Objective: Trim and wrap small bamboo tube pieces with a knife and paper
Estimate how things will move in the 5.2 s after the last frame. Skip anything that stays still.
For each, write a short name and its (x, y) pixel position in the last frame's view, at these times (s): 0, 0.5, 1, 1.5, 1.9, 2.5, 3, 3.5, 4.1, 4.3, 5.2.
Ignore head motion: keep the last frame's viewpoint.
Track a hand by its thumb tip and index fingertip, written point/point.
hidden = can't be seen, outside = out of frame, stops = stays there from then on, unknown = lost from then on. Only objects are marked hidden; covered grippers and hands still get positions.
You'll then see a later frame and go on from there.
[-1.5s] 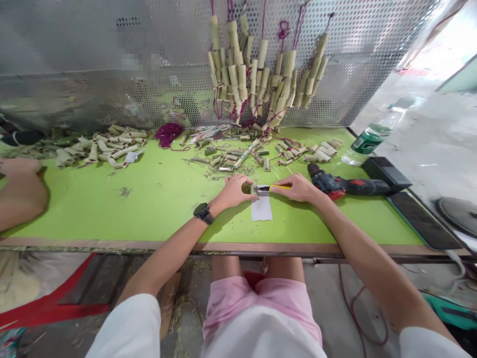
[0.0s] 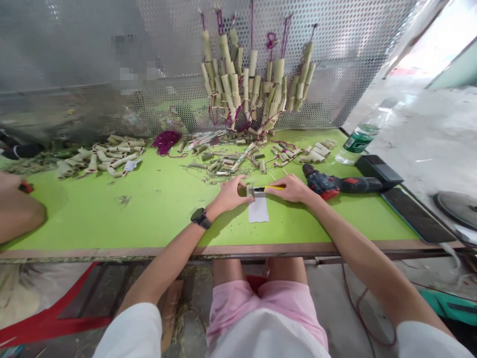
left hand: (255, 199)/(247, 177) (256, 199)/(249, 190) (255, 199)/(248, 192) (256, 199)/(250, 190) (254, 198)/(248, 185) (256, 201)/(248, 183) (256, 198)/(249, 189) (256, 200)/(249, 190) (256, 199)/(250, 190) (256, 199)/(249, 191) (254, 196)/(253, 184)
right hand: (266, 190)/(266, 191) (266, 190)/(267, 191) (264, 194)/(265, 195) (266, 194)/(267, 196) (263, 191)/(265, 192) (266, 194)/(265, 195) (266, 189)/(267, 189) (266, 194)/(267, 195) (268, 188)/(270, 188) (267, 193)/(268, 194) (272, 182)/(277, 188)

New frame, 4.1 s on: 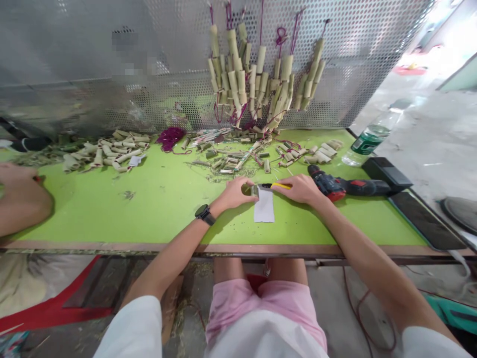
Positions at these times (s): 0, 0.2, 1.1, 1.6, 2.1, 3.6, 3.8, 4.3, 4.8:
left hand: (260, 198)/(253, 189) (259, 199)/(253, 190) (257, 196)/(256, 183) (256, 190)/(253, 177) (257, 191)/(254, 178) (257, 198)/(256, 185) (260, 198)/(254, 190) (263, 199)/(256, 182) (263, 198)/(253, 178)

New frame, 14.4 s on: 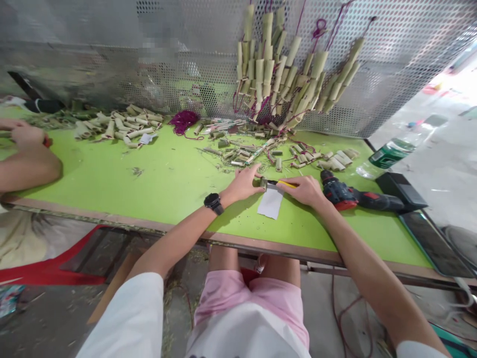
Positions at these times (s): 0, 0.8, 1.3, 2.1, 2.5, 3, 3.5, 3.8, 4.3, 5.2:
left hand: (267, 190)/(264, 164) (269, 191)/(265, 164) (270, 193)/(267, 173) (269, 193)/(266, 172) (269, 192)/(265, 173) (269, 193)/(266, 174) (269, 193)/(265, 173) (269, 193)/(265, 173) (269, 193)/(265, 178) (268, 192)/(264, 182)

